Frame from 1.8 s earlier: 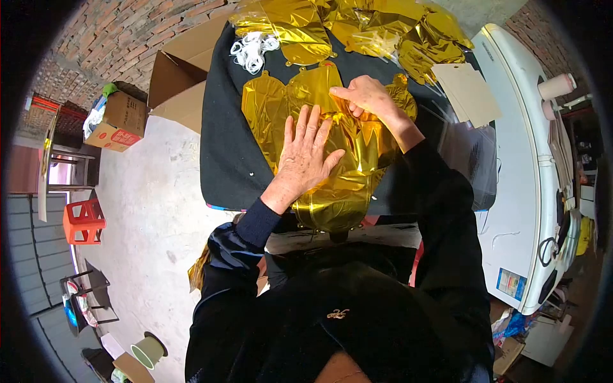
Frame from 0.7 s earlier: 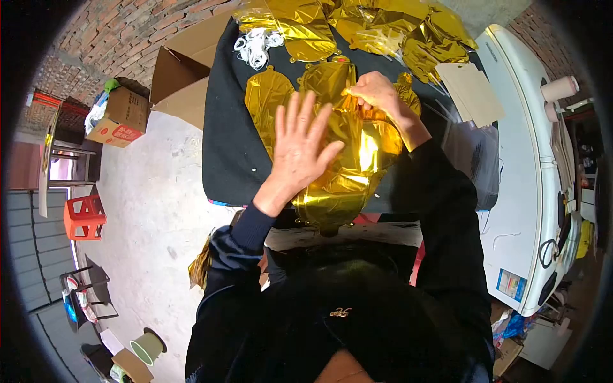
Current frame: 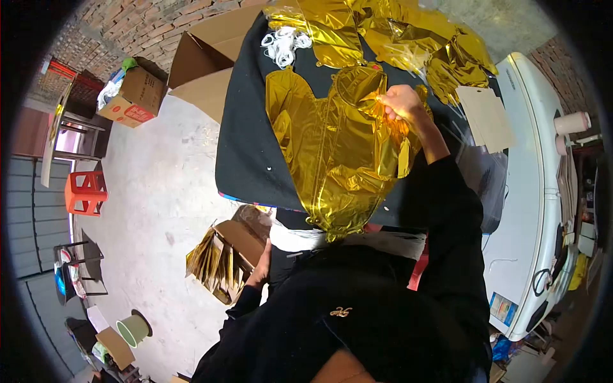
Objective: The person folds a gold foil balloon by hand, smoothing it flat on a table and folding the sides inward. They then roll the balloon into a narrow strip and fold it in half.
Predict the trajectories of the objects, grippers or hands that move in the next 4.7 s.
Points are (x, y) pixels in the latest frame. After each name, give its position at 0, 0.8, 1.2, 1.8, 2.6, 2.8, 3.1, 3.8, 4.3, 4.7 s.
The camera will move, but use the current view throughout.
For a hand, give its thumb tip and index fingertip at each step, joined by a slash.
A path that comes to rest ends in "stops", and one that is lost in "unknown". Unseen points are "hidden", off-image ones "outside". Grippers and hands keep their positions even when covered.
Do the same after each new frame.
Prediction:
gold foil balloon: (340, 148) (345, 147) stops
left hand: (268, 237)/(285, 241) (331, 136)/(335, 115) (359, 127)/(360, 99) (367, 134)/(367, 104) (366, 116)/(368, 90) (370, 114)/(375, 94) (372, 119)/(372, 93) (379, 130)/(372, 93) stops
right hand: (376, 96)/(385, 104) (374, 98)/(385, 104) (368, 94)/(379, 100) (377, 118)/(379, 113) (359, 141)/(372, 108) (359, 139)/(372, 107) (378, 135)/(392, 108) (418, 146)/(428, 143) (415, 135)/(423, 136) (417, 128)/(416, 122)

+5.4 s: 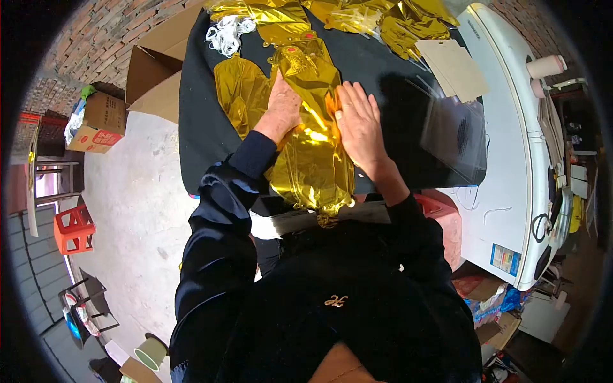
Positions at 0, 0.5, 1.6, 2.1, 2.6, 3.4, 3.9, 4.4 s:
gold foil balloon: (306, 124) (303, 131) (299, 122) (293, 122) (292, 118) (291, 118) (289, 123) (294, 126)
left hand: (320, 106)/(324, 69) (326, 100)/(327, 67) (312, 90)/(319, 66) (290, 71)/(279, 70) (274, 73)/(268, 69) (319, 99)/(319, 73) (317, 96)/(317, 71) (313, 100)/(314, 74)
right hand: (338, 114)/(343, 88) (338, 131)/(341, 108) (308, 143)/(323, 108) (307, 144)/(317, 110) (307, 147)/(312, 114) (305, 150)/(306, 118) (315, 194)/(321, 151) (306, 101)/(306, 70)

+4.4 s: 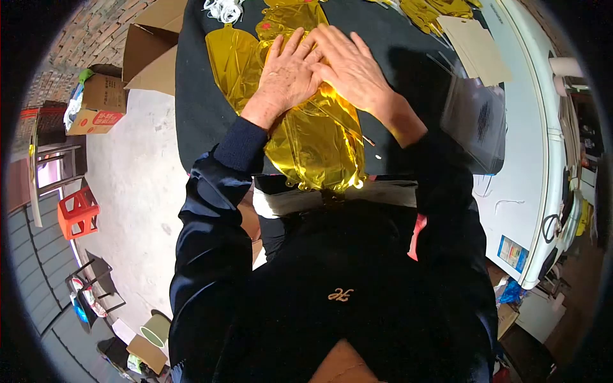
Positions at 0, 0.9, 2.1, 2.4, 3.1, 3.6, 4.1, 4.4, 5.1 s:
gold foil balloon: (302, 98) hidden (298, 102) (297, 100) (292, 103) (293, 107) (290, 106) (288, 105) (293, 99)
right hand: (316, 70)/(316, 37) (372, 150)/(375, 142) (361, 158)/(353, 141) (363, 171)/(353, 160) (321, 195)/(303, 185) (319, 196)/(303, 181) (323, 196)/(304, 182) (319, 216)/(293, 197) (346, 55)/(347, 51)

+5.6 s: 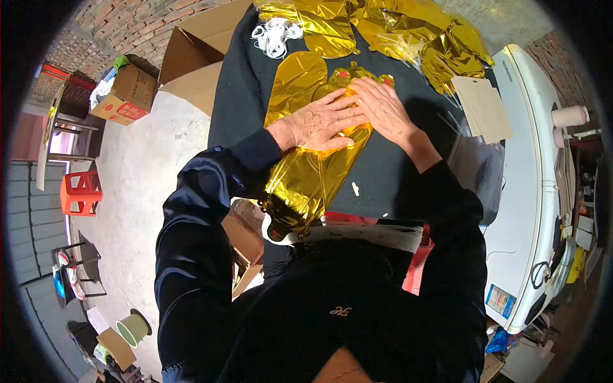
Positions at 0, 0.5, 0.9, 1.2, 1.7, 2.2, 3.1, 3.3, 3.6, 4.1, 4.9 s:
gold foil balloon: (318, 140) (314, 136) (301, 136) (302, 138) (299, 140) (301, 141) (304, 139) (301, 142) (308, 138) (310, 137) (318, 144)
left hand: (352, 143)/(370, 119) (350, 160)/(350, 123) (357, 165)/(340, 132) (358, 165)/(340, 133) (359, 165)/(341, 132) (362, 164)/(343, 134) (362, 163)/(346, 133) stops
right hand: (360, 102)/(354, 82) (362, 104)/(357, 85) (357, 95)/(351, 76) (295, 92)/(271, 90) (285, 94)/(259, 95) (297, 136)/(294, 138) (289, 108)/(275, 112) (292, 98)/(284, 99) (333, 101)/(312, 91) (291, 105)/(262, 106) (330, 102)/(327, 100)

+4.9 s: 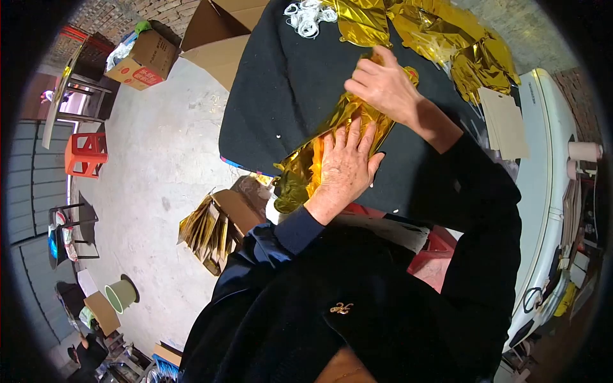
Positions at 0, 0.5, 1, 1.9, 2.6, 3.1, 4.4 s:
gold foil balloon: (340, 129) (345, 130) (345, 129) (345, 139) (339, 145) (335, 149) (339, 150)
left hand: (381, 155)/(371, 122) (382, 155)/(372, 120) (379, 153)/(366, 119) (316, 157)/(308, 130) (290, 167)/(285, 160) (288, 182)/(282, 169) (301, 190)/(308, 172)
right hand: (358, 88)/(355, 86) (376, 108)/(374, 101) (387, 104)/(378, 93) (386, 105)/(372, 86) stops

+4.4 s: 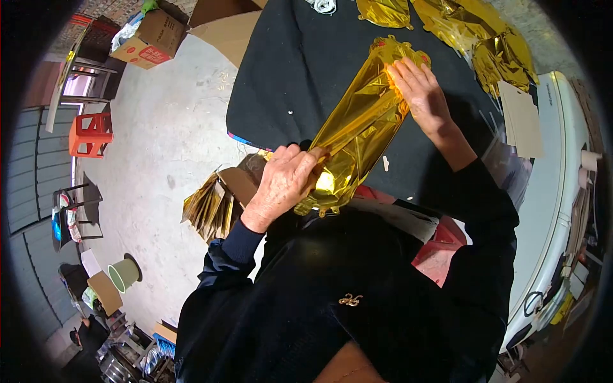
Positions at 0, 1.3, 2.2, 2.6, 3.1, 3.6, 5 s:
gold foil balloon: (354, 129) (353, 131) (380, 100) (375, 97) (372, 93) (378, 96) (372, 90)
left hand: (313, 170)/(322, 151) (339, 119)/(323, 114) (397, 118)/(408, 89) (397, 116)/(401, 81) (365, 75)/(342, 43) (358, 69)/(334, 38) (338, 109)/(336, 89)
right hand: (407, 86)/(391, 64) (378, 71)/(371, 60) (434, 119)/(437, 106) (428, 93)/(435, 100) (430, 97)/(435, 103) (437, 100)/(442, 91) (422, 134)/(430, 102)

